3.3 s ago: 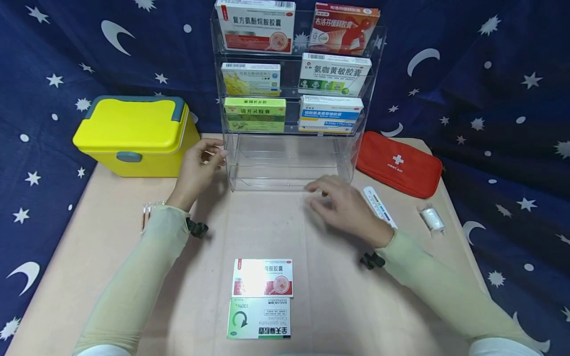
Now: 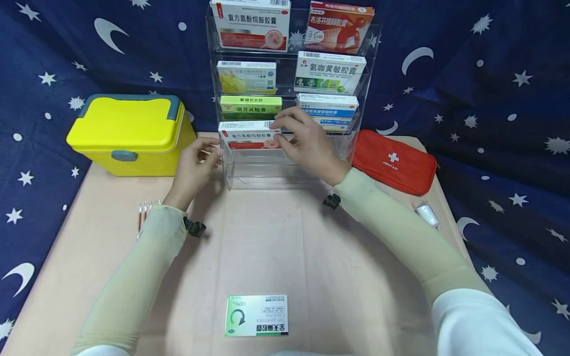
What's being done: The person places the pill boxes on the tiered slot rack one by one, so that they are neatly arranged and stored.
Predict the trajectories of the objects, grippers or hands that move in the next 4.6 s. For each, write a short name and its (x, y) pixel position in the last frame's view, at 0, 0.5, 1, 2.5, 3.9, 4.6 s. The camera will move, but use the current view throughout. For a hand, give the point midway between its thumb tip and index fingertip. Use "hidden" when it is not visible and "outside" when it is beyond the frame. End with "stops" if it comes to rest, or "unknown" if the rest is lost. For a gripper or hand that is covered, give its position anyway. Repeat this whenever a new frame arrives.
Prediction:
red and white pill box: (250, 135) (251, 146) stops
green and white pill box: (256, 315) (256, 315) (256, 315) (260, 304) (284, 227) (321, 137)
right hand: (279, 131) (277, 141) (280, 160) (284, 292) (314, 228) (348, 132)

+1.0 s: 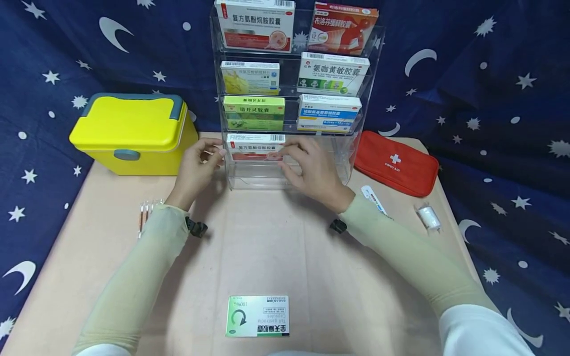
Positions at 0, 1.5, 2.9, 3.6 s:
green and white pill box: (257, 315) (262, 304) (287, 228) (324, 138)
right hand: (283, 161) (285, 292) (316, 229) (351, 133)

